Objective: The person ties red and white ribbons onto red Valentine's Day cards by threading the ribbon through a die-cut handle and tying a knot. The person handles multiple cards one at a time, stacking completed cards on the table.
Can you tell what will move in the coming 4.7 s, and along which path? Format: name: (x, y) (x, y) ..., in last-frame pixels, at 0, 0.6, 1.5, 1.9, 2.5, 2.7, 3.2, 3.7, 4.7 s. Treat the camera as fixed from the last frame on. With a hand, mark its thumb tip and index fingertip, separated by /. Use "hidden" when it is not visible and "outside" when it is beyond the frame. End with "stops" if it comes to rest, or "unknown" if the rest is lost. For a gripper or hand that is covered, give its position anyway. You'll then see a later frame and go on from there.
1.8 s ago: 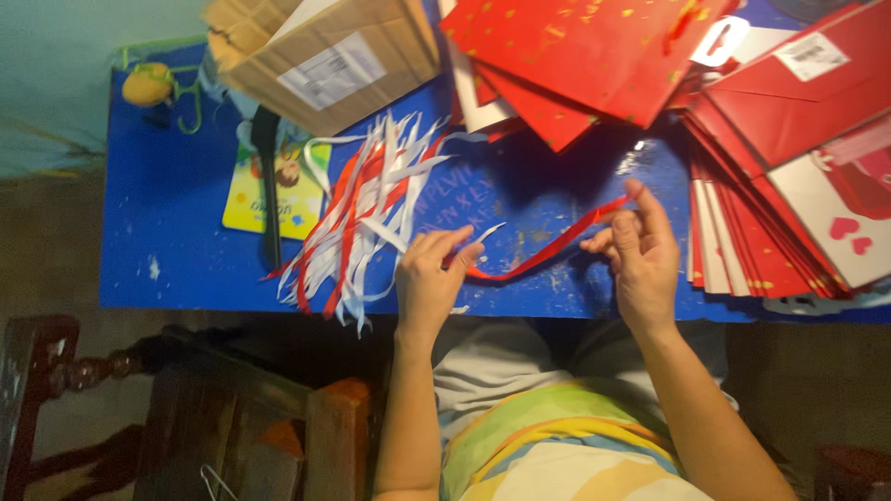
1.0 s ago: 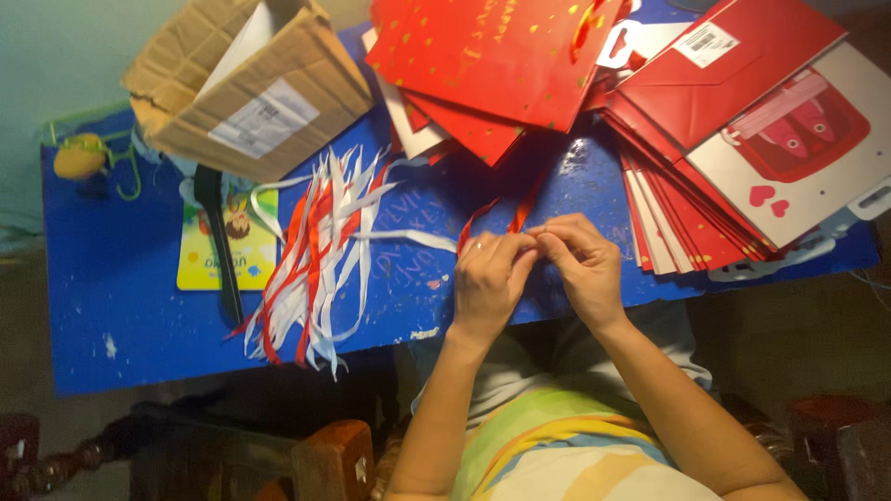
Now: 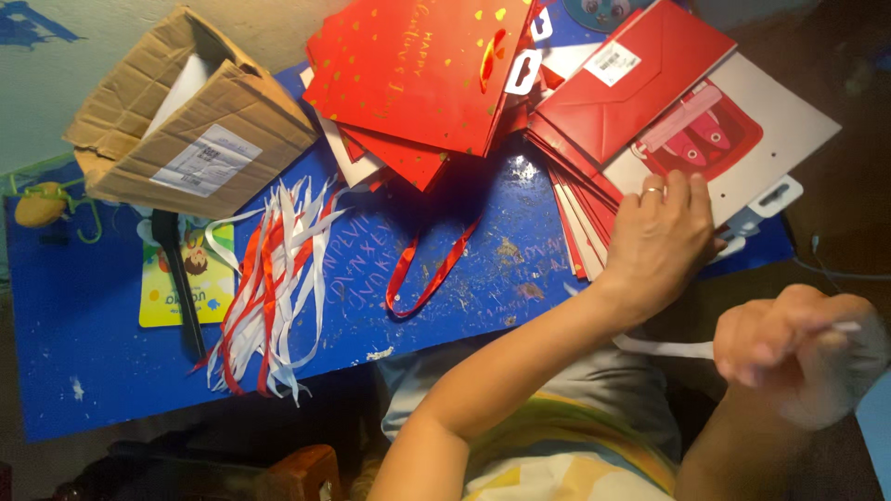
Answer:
white satin ribbon: (665, 348) (689, 282) (508, 307) (487, 260) (513, 321) (515, 329) (514, 329) (514, 324) (450, 276)
white and red Packed with Love gift bag: (682, 122) (670, 135) (446, 242) (448, 245) (449, 246) (447, 255) (450, 258) (448, 258) (456, 254)
left hand: (719, 245)/(687, 195) (658, 232)/(652, 231) (481, 294)/(470, 286) (473, 273)/(474, 264) (478, 286)/(476, 263) (481, 301)/(477, 276) (476, 295)/(475, 271) (471, 284)/(469, 282) (394, 272)/(403, 268)
right hand: (849, 344)/(815, 329) (764, 264)/(737, 267) (499, 270)/(491, 267) (497, 260)/(492, 245) (492, 276)/(493, 267) (497, 288)/(498, 281) (499, 284)/(503, 275) (492, 286)/(493, 277) (501, 286)/(506, 274)

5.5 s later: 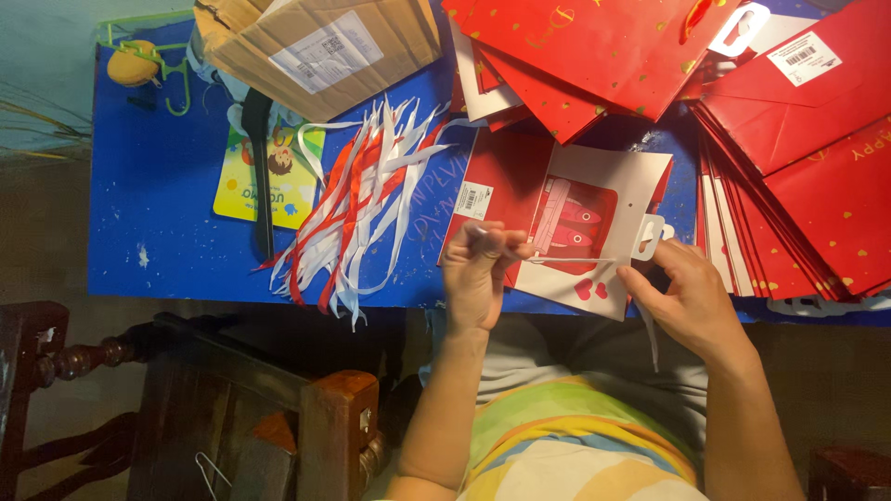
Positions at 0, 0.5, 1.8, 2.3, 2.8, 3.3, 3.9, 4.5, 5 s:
white satin ribbon: (578, 260) (556, 265) (608, 264) (598, 277) (578, 290) (558, 278) (542, 257) (542, 246) (546, 230)
white and red Packed with Love gift bag: (554, 220) (556, 222) (555, 217) (544, 239) (527, 253) (531, 254) (531, 256) (532, 253) (532, 239)
left hand: (494, 236)/(499, 230) (477, 228)/(498, 216) (615, 214)/(614, 207) (608, 228)/(604, 223) (594, 240)/(593, 233) (560, 231)/(570, 219) (528, 223)/(544, 213) (518, 232)/(527, 210) (520, 214)/(505, 187)
right hand: (626, 274)/(632, 261) (625, 273)/(627, 256) (631, 262)/(646, 208) (629, 273)/(631, 224) (623, 241)/(610, 231) (631, 228)/(627, 224) (622, 248)/(619, 229) (626, 245)/(619, 227) (640, 223)/(637, 225)

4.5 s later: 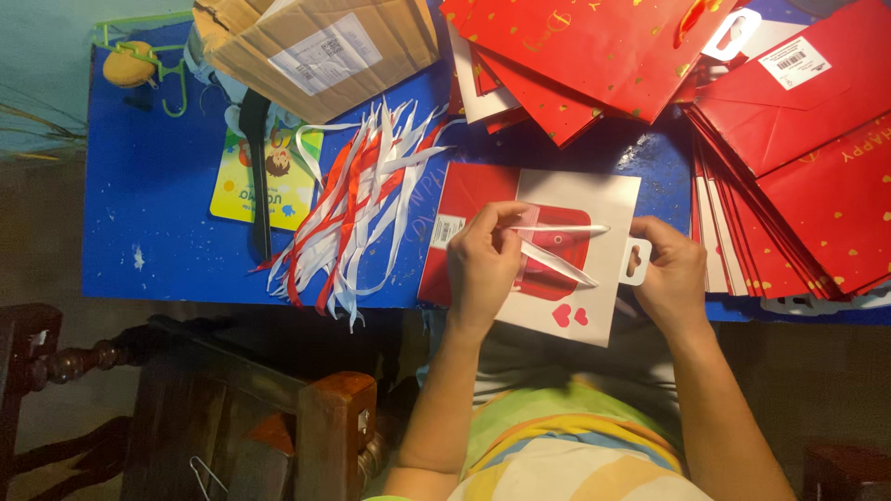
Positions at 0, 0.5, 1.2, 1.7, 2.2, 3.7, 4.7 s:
white satin ribbon: (540, 246) (544, 230) (570, 234) (593, 245) (651, 219) (628, 190) (628, 190)
white and red Packed with Love gift bag: (530, 253) (530, 240) (535, 240) (535, 241) (534, 241) (530, 233) (481, 234)
left hand: (516, 233)/(525, 210) (518, 215)/(503, 188) (571, 238)/(525, 193) (553, 230)/(548, 221) (550, 225)/(545, 221) (541, 310)/(548, 283) (433, 280)/(433, 268)
right hand: (622, 245)/(616, 227) (637, 223)/(633, 225) (728, 212)/(712, 211) (781, 221)/(768, 214) (821, 234)/(801, 223) (641, 264)/(668, 221) (544, 310)/(536, 252)

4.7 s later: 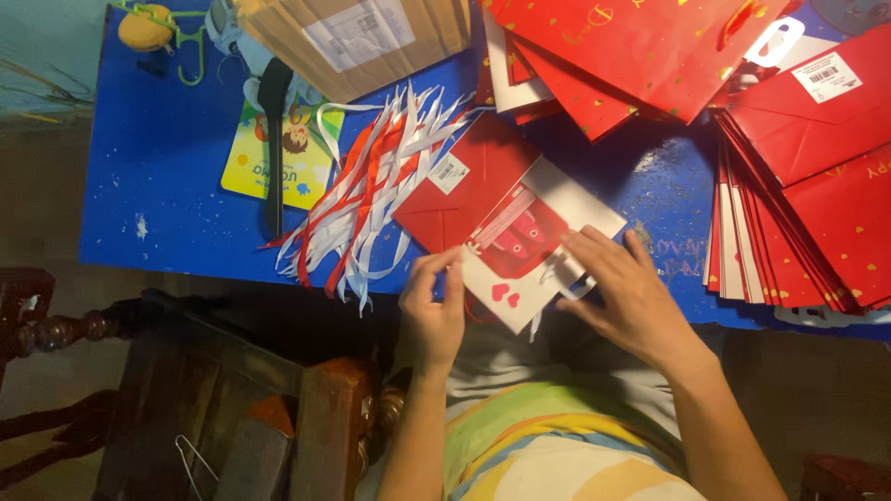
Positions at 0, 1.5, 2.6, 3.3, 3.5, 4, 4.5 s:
red satin ribbon: hidden hidden (810, 348) (615, 272) (615, 272) (735, 343) (739, 345)
white and red Packed with Love gift bag: (510, 223) (536, 239) (550, 233) stops
left hand: (457, 265)/(457, 253) (570, 316)/(553, 289) (652, 318)/(638, 265) (597, 284)/(588, 264) (599, 287)/(589, 268) (597, 274)/(600, 262) (602, 269)/(597, 262)
right hand: (566, 303)/(564, 244) (637, 276)/(628, 262) outside (630, 281)/(632, 273) (624, 282)/(628, 275) (618, 275)/(622, 264) (622, 279)/(620, 258)

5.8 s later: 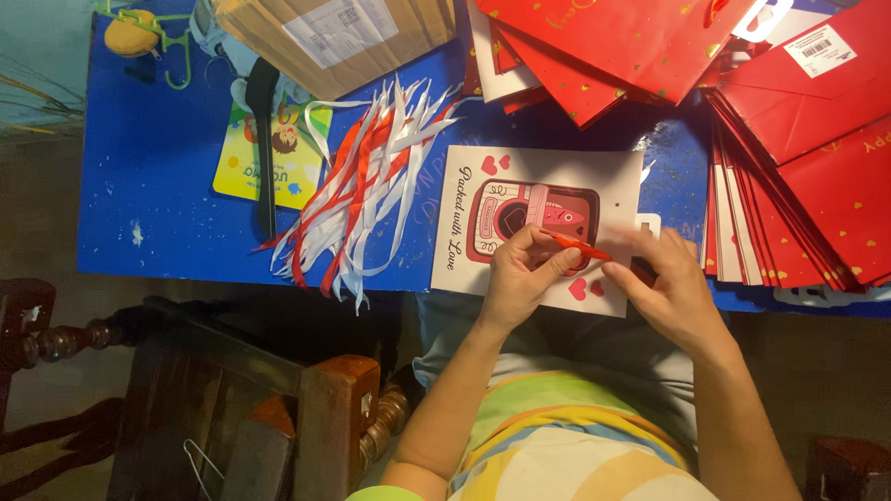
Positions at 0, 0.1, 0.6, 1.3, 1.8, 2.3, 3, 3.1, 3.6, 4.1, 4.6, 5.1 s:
red satin ribbon: (578, 246) (579, 248) (558, 247) (564, 261) (558, 256) (558, 254) (553, 241) (553, 239) (541, 251) (548, 266) (554, 294) (571, 278)
left hand: (573, 254)/(566, 246) (570, 254)/(564, 248) (506, 224)/(500, 225) (509, 251)/(515, 251) (497, 234)/(509, 225) (508, 223)/(525, 204) (497, 213)/(495, 191) (497, 210)/(498, 197) (491, 217)/(496, 188) (483, 221)/(491, 223) (564, 209)/(567, 208) (604, 216)/(595, 211)
right hand: (608, 268)/(621, 229) (605, 273)/(602, 251) (604, 273)/(603, 241) (611, 258)/(598, 248) (607, 264)/(607, 256) (609, 264)/(608, 256) (609, 265)/(609, 256) (608, 265)/(608, 257) (608, 264)/(607, 256) (605, 267)/(606, 259) (619, 271)/(607, 275) (656, 232)/(643, 205)

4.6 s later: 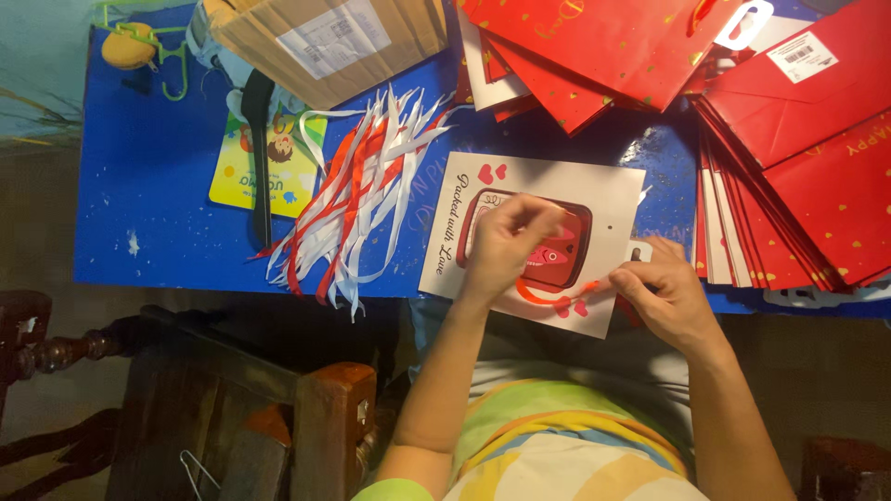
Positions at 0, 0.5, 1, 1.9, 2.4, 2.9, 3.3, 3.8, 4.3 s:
red satin ribbon: (546, 299) (562, 283) (573, 288) (548, 250) (561, 249) (550, 233) (562, 238) (566, 241) (641, 218)
left hand: (554, 215)/(557, 214) (593, 221)/(585, 216) (605, 231)/(602, 225) (544, 211)/(563, 195) (567, 263)/(565, 211) (486, 215)/(515, 199) (502, 228)/(534, 207) (541, 242)/(551, 220) (566, 256)/(569, 233)
right hand: (610, 276)/(598, 280) (644, 236)/(632, 210) (651, 243)/(628, 222) (612, 232)/(616, 220) (628, 238)/(621, 221) (633, 226)/(635, 221) (692, 203)/(687, 206) (725, 202)/(713, 204) (817, 216)/(809, 213)

